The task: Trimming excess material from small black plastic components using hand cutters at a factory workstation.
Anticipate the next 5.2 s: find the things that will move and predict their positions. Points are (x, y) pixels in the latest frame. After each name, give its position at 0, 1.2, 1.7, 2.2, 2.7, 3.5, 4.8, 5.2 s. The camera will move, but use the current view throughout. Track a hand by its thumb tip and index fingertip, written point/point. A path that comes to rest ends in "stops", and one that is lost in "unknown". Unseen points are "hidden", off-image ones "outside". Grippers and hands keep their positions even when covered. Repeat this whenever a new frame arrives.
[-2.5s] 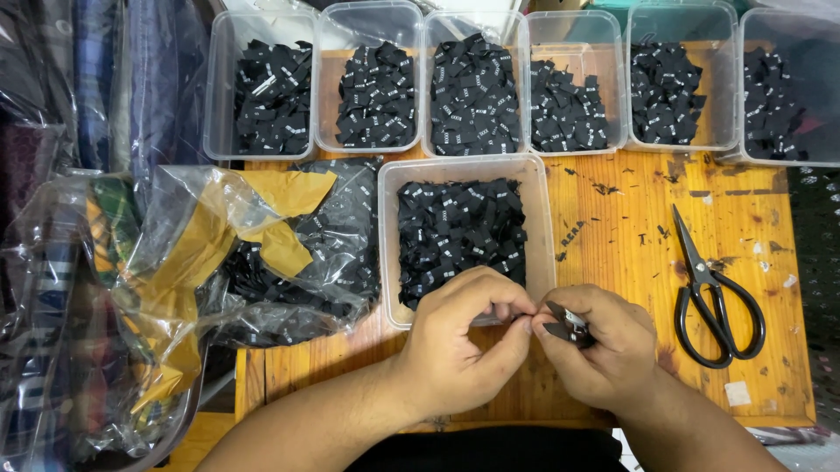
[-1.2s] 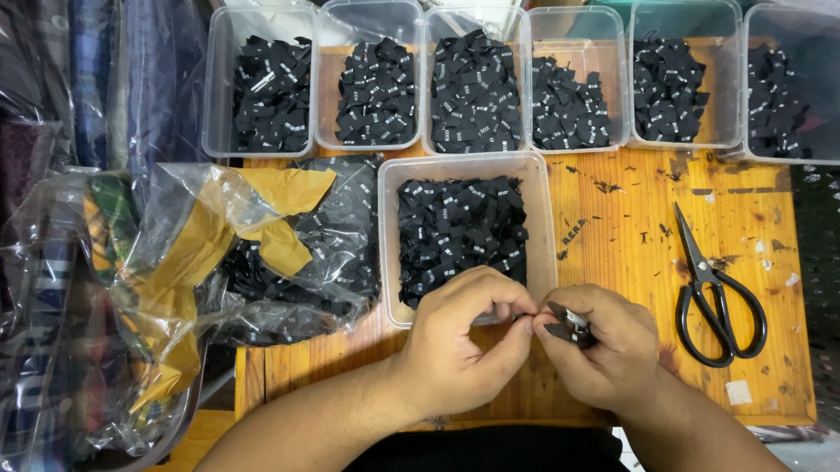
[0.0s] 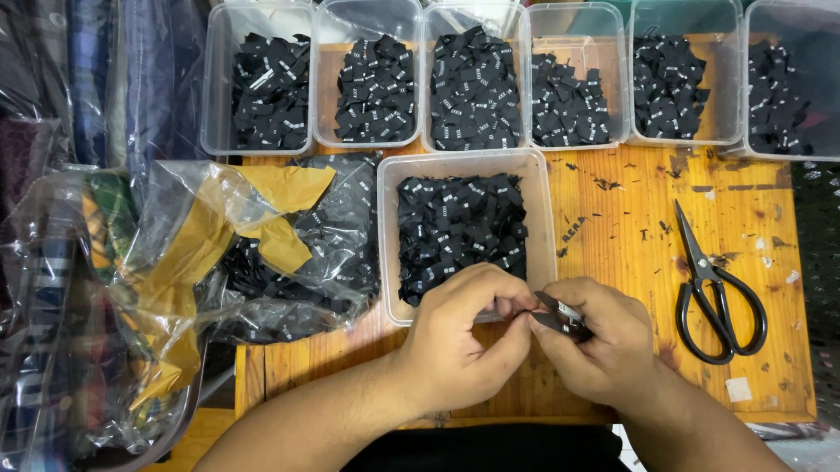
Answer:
small black thread snips: (566, 319) (570, 324) (574, 320) (578, 323) (583, 324) (575, 300) (555, 298) (554, 302)
small black size label: (529, 311) (531, 313) (534, 311) (534, 305) (536, 306) (526, 284) (513, 276) (515, 281)
left hand: (527, 313)/(533, 311) (533, 313)/(534, 312) (530, 311)/(530, 310) (528, 304)/(535, 289) (530, 307)/(538, 301) (518, 292)/(515, 281) stops
right hand: (535, 314)/(541, 309) (536, 318)/(542, 316) (539, 324)/(542, 307) (541, 318)/(546, 299) (532, 327)/(541, 305) (580, 320)/(548, 286) (544, 315)/(542, 277) (543, 321)/(541, 281)

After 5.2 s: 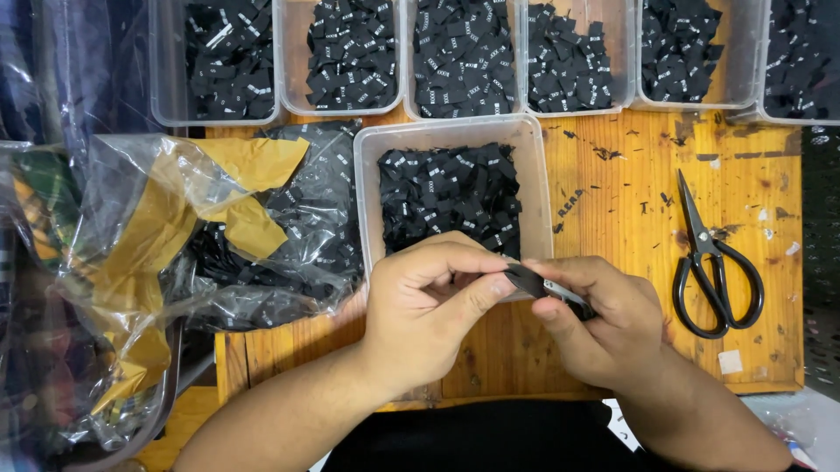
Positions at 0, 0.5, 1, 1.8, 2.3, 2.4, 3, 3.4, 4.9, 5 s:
small black thread snips: (550, 288) (550, 292) (551, 290) (552, 294) (569, 284) (570, 283) (573, 280) (575, 282) (560, 308) (560, 309)
small black size label: (508, 270) (509, 273) (507, 272) (510, 278) (507, 261) (506, 256) (514, 268) (512, 278) (524, 285) (524, 283)
left hand: (507, 282)/(509, 266) (509, 285)/(512, 269) (505, 283)/(508, 267) (515, 290)/(515, 274) (500, 277)/(508, 239) (496, 273)/(498, 241) (480, 275)/(515, 263) (503, 285)/(515, 279) (522, 298)/(523, 291) (512, 293)/(518, 289)
right hand: (538, 310)/(535, 265) (538, 308)/(537, 270) (542, 308)/(540, 266) (539, 311)/(537, 269) (559, 298)/(554, 259) (561, 299)/(560, 256) (568, 295)/(566, 254) (568, 295)/(568, 255) (538, 332)/(535, 272) (536, 335)/(535, 271)

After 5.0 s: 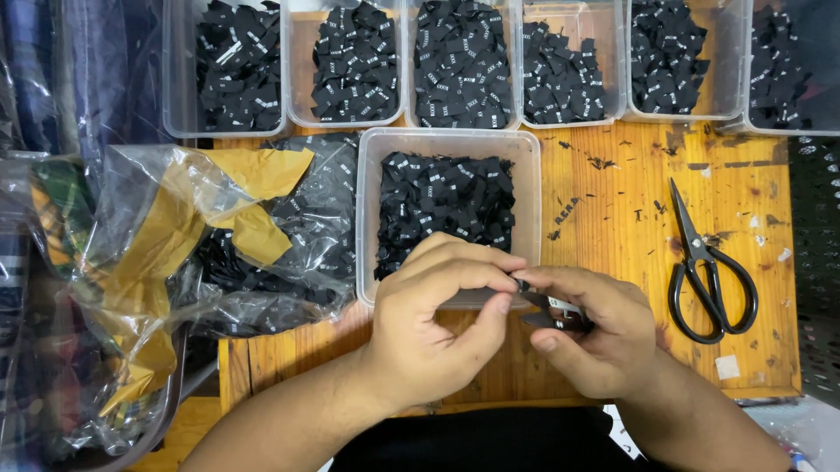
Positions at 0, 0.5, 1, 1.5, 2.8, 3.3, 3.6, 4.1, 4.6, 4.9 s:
small black thread snips: (556, 311) (547, 314) (544, 312) (549, 291) (547, 299) stops
small black size label: (521, 285) (500, 275) (495, 263) (503, 279) (511, 301) stops
left hand: (509, 292)/(515, 288) (511, 278)/(498, 264) (498, 271)/(495, 244) (501, 285)/(504, 277) (518, 304)/(526, 296) (520, 310)/(525, 304) stops
right hand: (534, 335)/(532, 274) (526, 338)/(519, 269) (520, 335)/(519, 261) (538, 307)/(523, 258) (527, 320)/(516, 277) (524, 321)/(514, 284) stops

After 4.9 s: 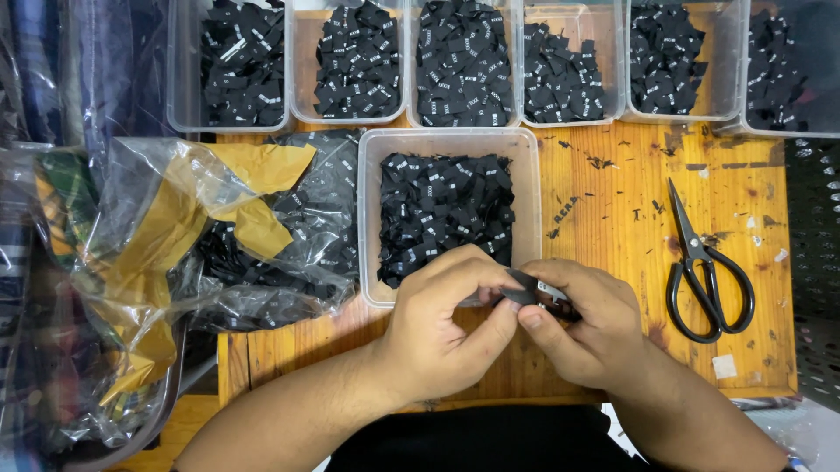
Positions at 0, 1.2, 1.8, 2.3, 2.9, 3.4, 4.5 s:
left hand: (519, 298)/(524, 296) (521, 300)/(525, 298) (523, 302)/(522, 297) (518, 301)/(522, 299) (518, 302)/(523, 298) (517, 300)/(519, 294) (496, 283)/(503, 279)

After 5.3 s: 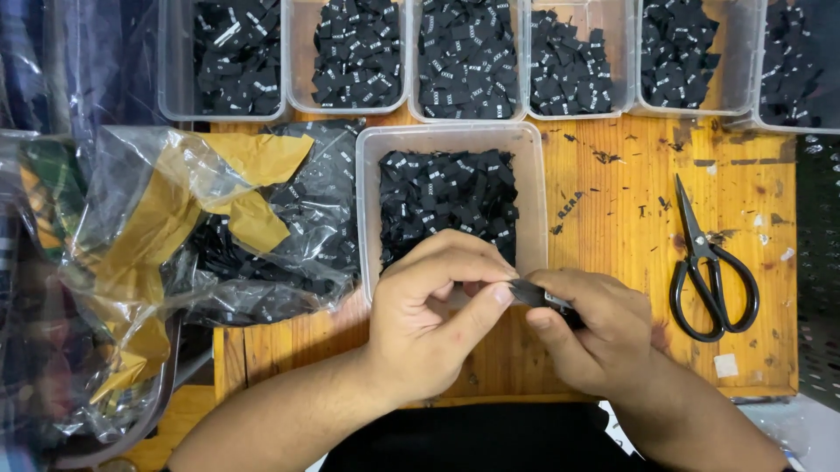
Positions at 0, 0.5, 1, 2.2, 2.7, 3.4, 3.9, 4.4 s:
small black thread snips: (549, 299) (550, 301) (550, 301) (548, 304) (557, 299) (578, 282) stops
small black size label: (511, 283) (513, 285) (512, 287) (511, 291) (517, 287) (514, 260) (506, 260) (489, 250)
left hand: (505, 287)/(511, 282) (505, 289)/(514, 284) (507, 291)/(513, 286) (507, 293)/(513, 289) (509, 290)/(514, 288) (479, 272)/(517, 266) (493, 266)/(509, 255) (472, 256)/(504, 230)
right hand: (534, 313)/(522, 291) (535, 314)/(524, 291) (537, 316)/(523, 291) (531, 320)/(518, 287) (544, 313)/(527, 283) (576, 298)/(557, 255) (571, 302)/(550, 261) (571, 299)/(549, 259)

